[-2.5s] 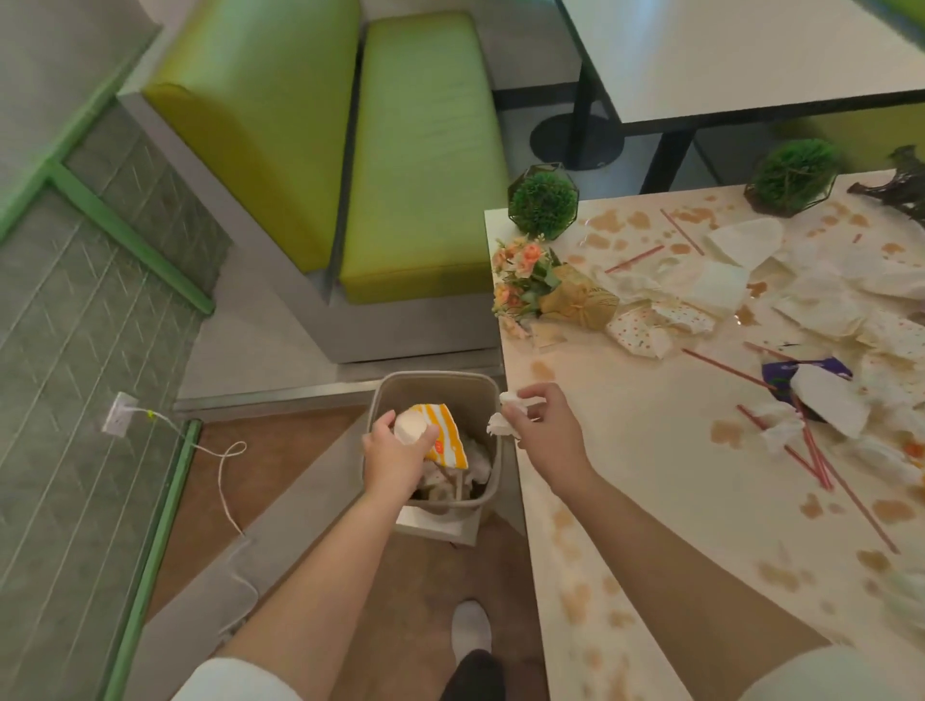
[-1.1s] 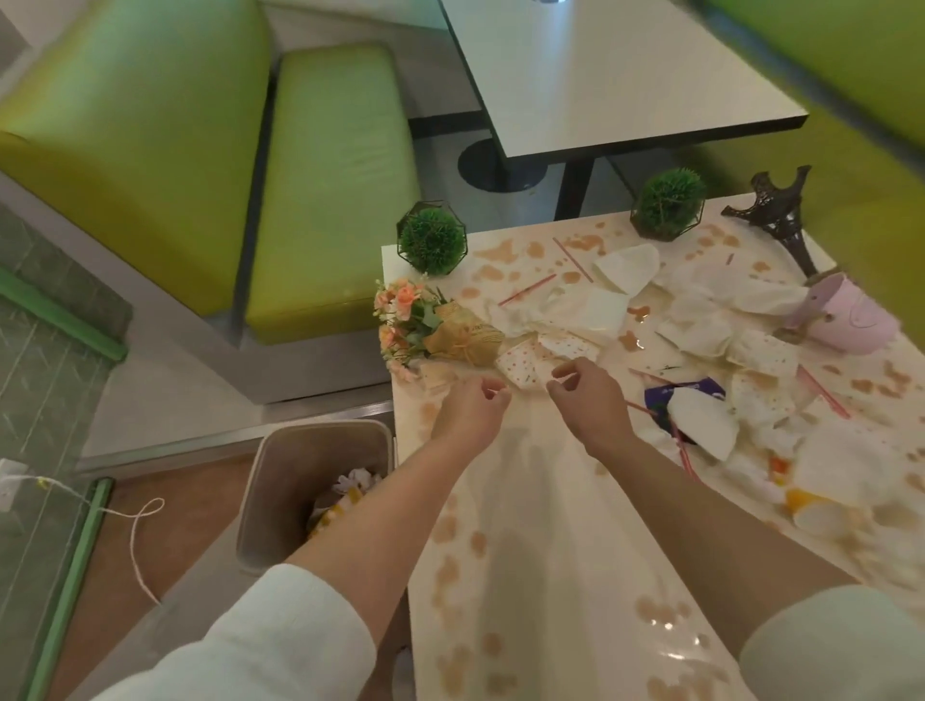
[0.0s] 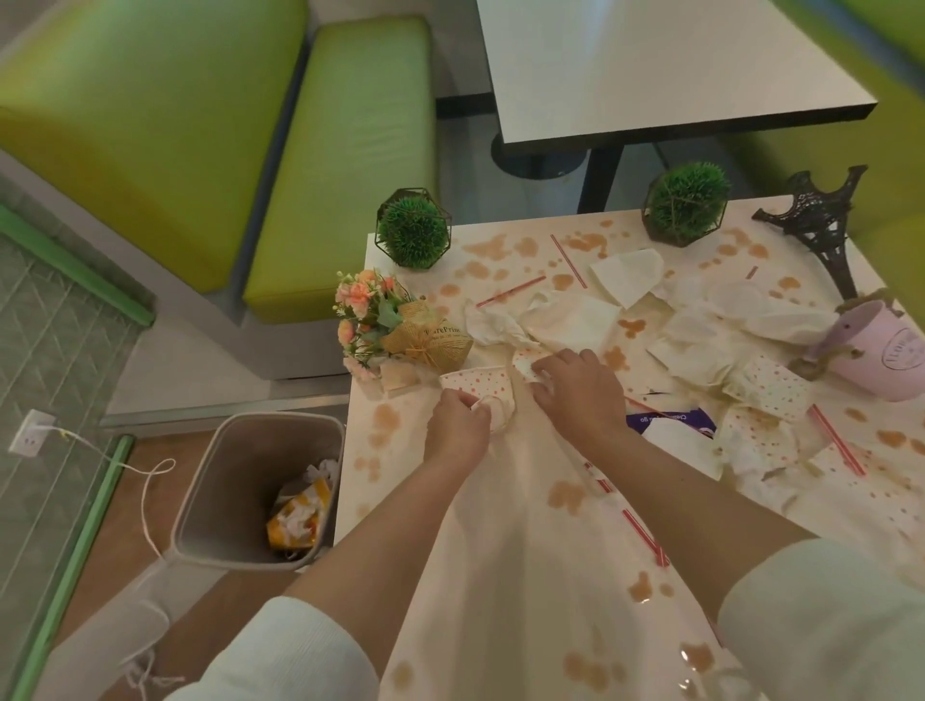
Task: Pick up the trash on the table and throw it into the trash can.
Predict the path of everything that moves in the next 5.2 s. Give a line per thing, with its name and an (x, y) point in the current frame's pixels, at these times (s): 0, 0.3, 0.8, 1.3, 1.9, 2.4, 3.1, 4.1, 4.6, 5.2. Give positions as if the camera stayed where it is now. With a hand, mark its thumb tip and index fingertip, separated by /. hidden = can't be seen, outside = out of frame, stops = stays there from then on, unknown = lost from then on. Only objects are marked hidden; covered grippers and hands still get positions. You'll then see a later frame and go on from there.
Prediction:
flattened polka-dot paper cup: (481, 393) (464, 414) (293, 443) (271, 504) hidden hidden hidden hidden hidden hidden
flattened polka-dot paper cup: (532, 361) (529, 364) (396, 434) (304, 458) (311, 475) (315, 487) (315, 487) (315, 487) (315, 487) hidden
small crumpled white tissue: (614, 490) (614, 490) (614, 490) (614, 490) (614, 490) (614, 490) hidden (546, 472) (507, 461) (285, 470)
red straw: (628, 508) (628, 508) (628, 508) (628, 508) (628, 508) (628, 508) (595, 475) (612, 495) (590, 476) (350, 470)
left hand: (483, 401)/(472, 400) (463, 420)/(421, 401) (293, 452)/(276, 448) (227, 474)/(233, 473) (294, 451)/(301, 458) (450, 459)/(453, 466) (557, 497)/(560, 497) (552, 475)/(553, 492) (517, 469)/(515, 484) (285, 469)/(269, 465)
right hand: (536, 377)/(536, 364) (545, 361)/(539, 360) (405, 418)/(401, 417) (288, 445)/(288, 442) (333, 465)/(333, 468) (538, 492)/(529, 474) (634, 503)/(618, 480) (634, 519)/(641, 526) (606, 501)/(614, 509) (342, 482)/(352, 470)

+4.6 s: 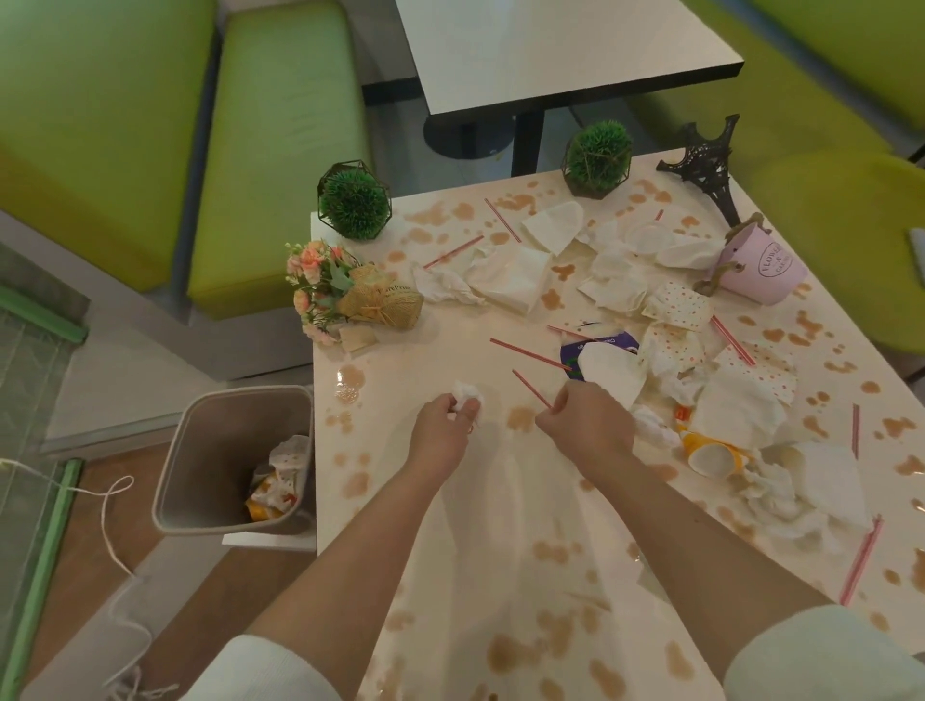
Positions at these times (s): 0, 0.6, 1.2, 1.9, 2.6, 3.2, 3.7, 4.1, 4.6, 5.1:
small crumpled white tissue: (465, 395) (258, 434) hidden hidden hidden hidden hidden hidden hidden hidden
red straw: (538, 395) (323, 416) (232, 488) hidden hidden hidden hidden hidden hidden hidden
red straw: (590, 425) (590, 425) (590, 425) (590, 425) (590, 425) (590, 425) (578, 413) (577, 421) (439, 400) (240, 450)
red straw: (626, 466) (626, 466) (626, 466) (626, 466) (616, 447) (626, 418) (652, 418) (632, 418) (491, 414) (312, 446)
left hand: (474, 397)/(474, 412) (259, 429)/(243, 430) (208, 445)/(216, 452) (409, 409)/(410, 418) (559, 415)/(555, 420) (580, 423)/(569, 423) (576, 417)/(556, 419) (581, 422)/(559, 436) (438, 420)/(439, 400) (239, 451)/(239, 446)
right hand: (552, 413)/(560, 419) (316, 427)/(325, 415) (254, 451)/(254, 442) (463, 417)/(458, 421) (639, 476)/(636, 492) (631, 442)/(638, 463) (653, 418)/(662, 428) (634, 417)/(639, 406) (488, 409)/(490, 410) (303, 443)/(305, 441)

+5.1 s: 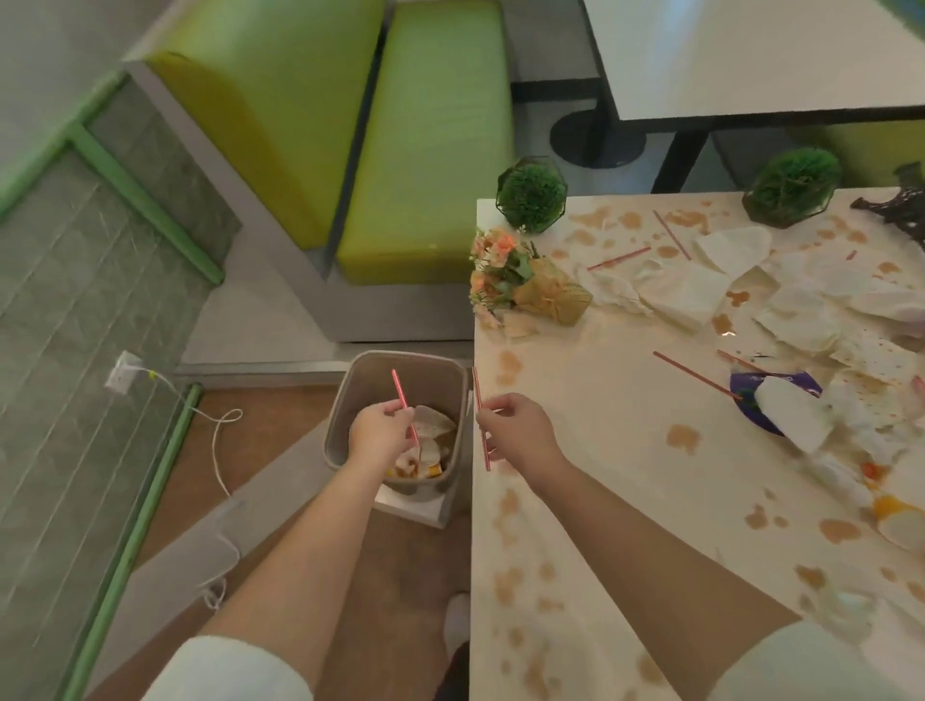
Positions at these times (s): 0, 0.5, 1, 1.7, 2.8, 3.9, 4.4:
red straw: (405, 409) (400, 452) (400, 452) (400, 452) (400, 452) (400, 452) hidden
red straw: (481, 419) (420, 423) hidden hidden hidden hidden hidden
flattened white paper cup: (896, 643) (896, 643) (896, 643) hidden outside (458, 418) (405, 447)
crumpled white tissue: (846, 607) (846, 607) (846, 607) (846, 607) (842, 569) hidden hidden
left hand: (410, 409)/(403, 405) (387, 408)/(390, 415) (536, 418)/(533, 427) (843, 583)/(829, 580) (860, 588)/(835, 557) (382, 409)/(371, 403) (386, 395)/(389, 402)
right hand: (482, 415)/(482, 413) (425, 413)/(426, 406) (571, 439)/(569, 443) (921, 624)/(889, 593) outside (488, 421)/(492, 403) (434, 416)/(439, 406)

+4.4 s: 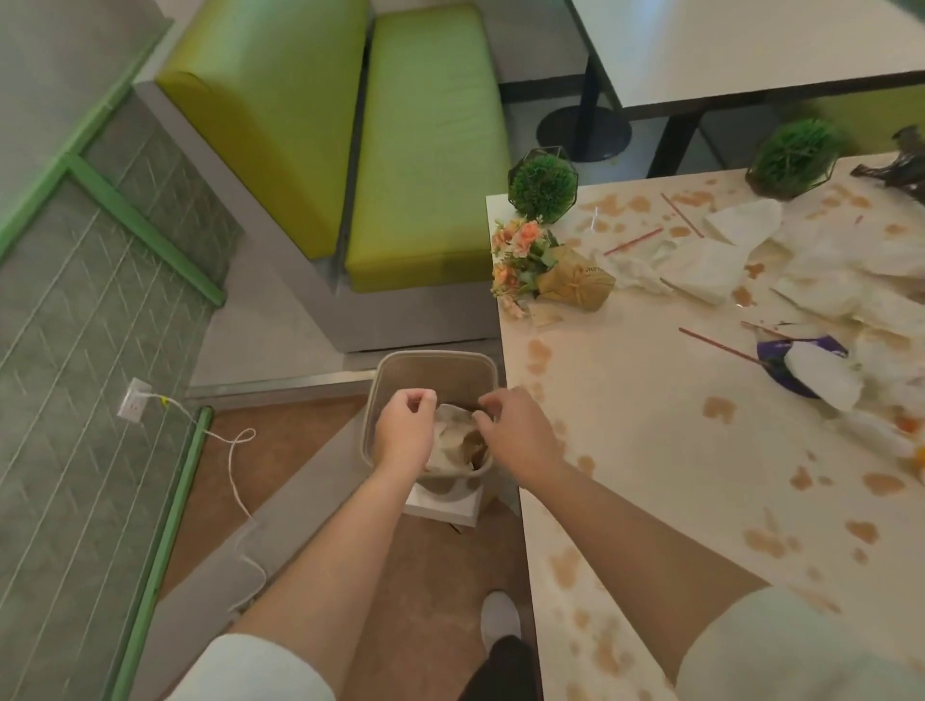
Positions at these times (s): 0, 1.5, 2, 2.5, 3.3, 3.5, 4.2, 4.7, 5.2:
crumpled white tissue: outside outside outside outside (854, 451) (775, 440) (452, 393) (421, 417) hidden
crumpled white tissue: outside outside outside outside outside (829, 448) (520, 403) (457, 389) (417, 418)
left hand: (427, 390)/(430, 397) outside outside outside (857, 453)/(851, 424) (782, 435)/(755, 401) (466, 395)/(448, 385) (411, 386)/(414, 390) (513, 364)/(515, 371)
right hand: (478, 407)/(480, 398) outside outside outside outside (893, 465)/(893, 460) (547, 404)/(545, 395) (473, 386)/(466, 375) (563, 371)/(562, 377)

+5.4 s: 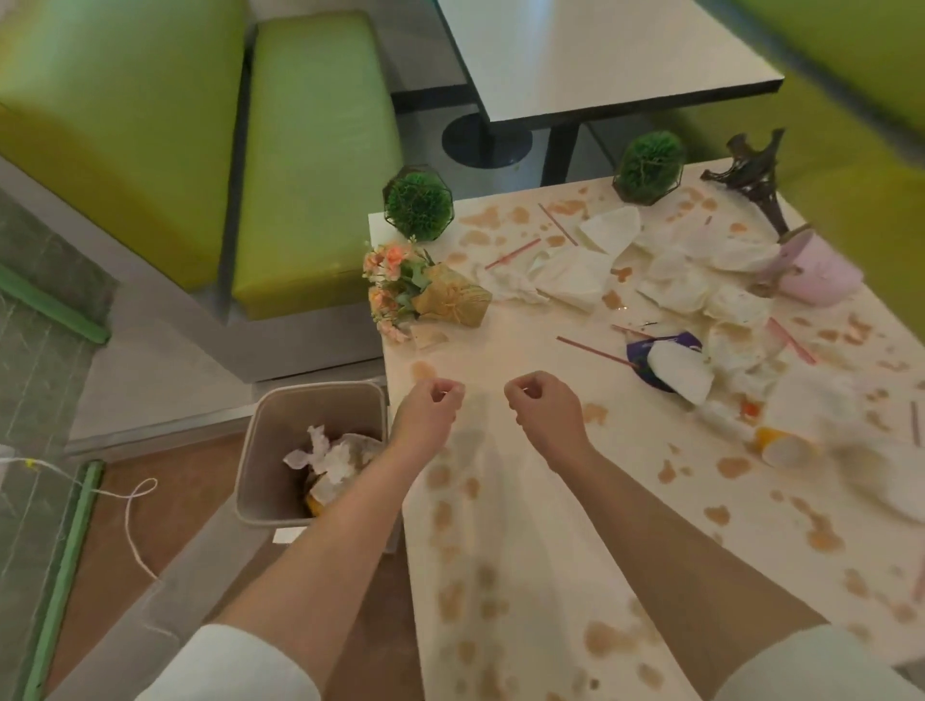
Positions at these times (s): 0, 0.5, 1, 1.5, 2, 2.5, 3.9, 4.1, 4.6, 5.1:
flattened white paper cup: (679, 370) (679, 370) (666, 357) (624, 332) (596, 361) (571, 366) hidden (297, 493) stops
red straw: (633, 331) (633, 331) (633, 331) (639, 332) (645, 333) (628, 334) (347, 448) hidden hidden hidden
left hand: (457, 382)/(460, 389) (619, 365)/(619, 371) (633, 362)/(632, 367) (663, 337)/(626, 332) (601, 352)/(579, 326) (579, 345)/(557, 338) (297, 450)/(299, 455) (324, 438)/(331, 444) (490, 381)/(490, 390) (571, 362)/(573, 370)
right hand: (511, 386)/(508, 391) (664, 372)/(663, 371) (689, 383)/(689, 369) (679, 322)/(665, 323) (669, 334)/(673, 331) (651, 350)/(668, 352) (348, 447)/(351, 434) (370, 432)/(366, 433) (550, 381)/(538, 383) (639, 360)/(633, 360)

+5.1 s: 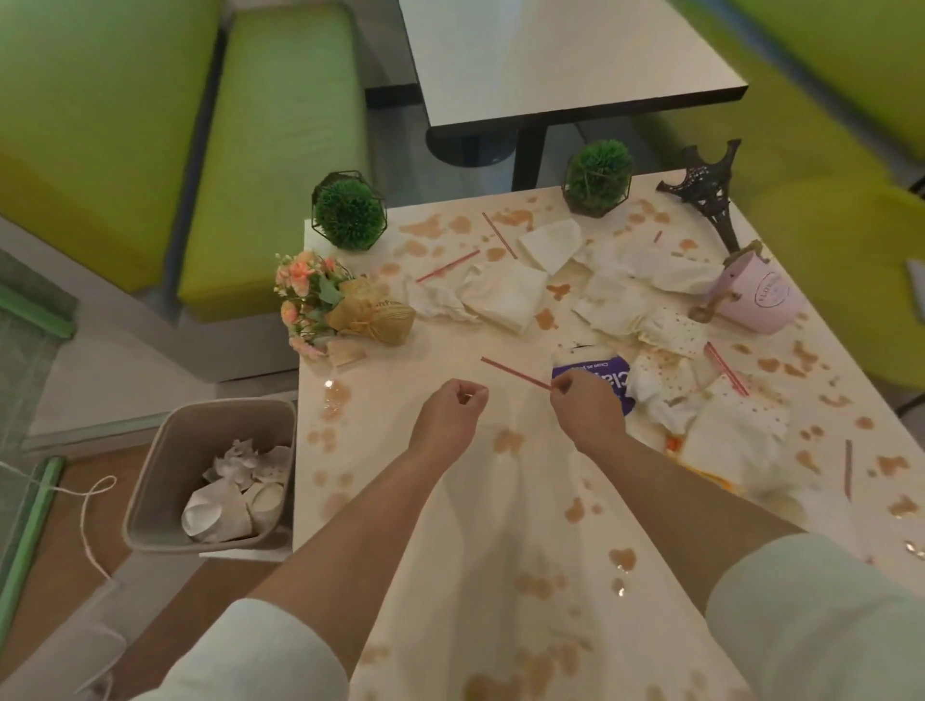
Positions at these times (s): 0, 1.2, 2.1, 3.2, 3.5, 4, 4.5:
red straw: (517, 373) (555, 378) (517, 399) hidden hidden hidden hidden
crumpled white tissue: hidden (584, 424) (579, 414) (233, 480) hidden hidden hidden
left hand: (482, 389)/(483, 397) (576, 399)/(573, 414) (529, 415)/(524, 429) (189, 497)/(197, 510) (244, 476)/(251, 486) (479, 445)/(477, 454) (635, 459)/(631, 471)
right hand: (559, 386)/(556, 385) (603, 426)/(602, 424) (581, 416)/(583, 394) (235, 478)/(232, 463) (287, 474)/(283, 465) (515, 465)/(506, 457) (712, 482)/(692, 464)

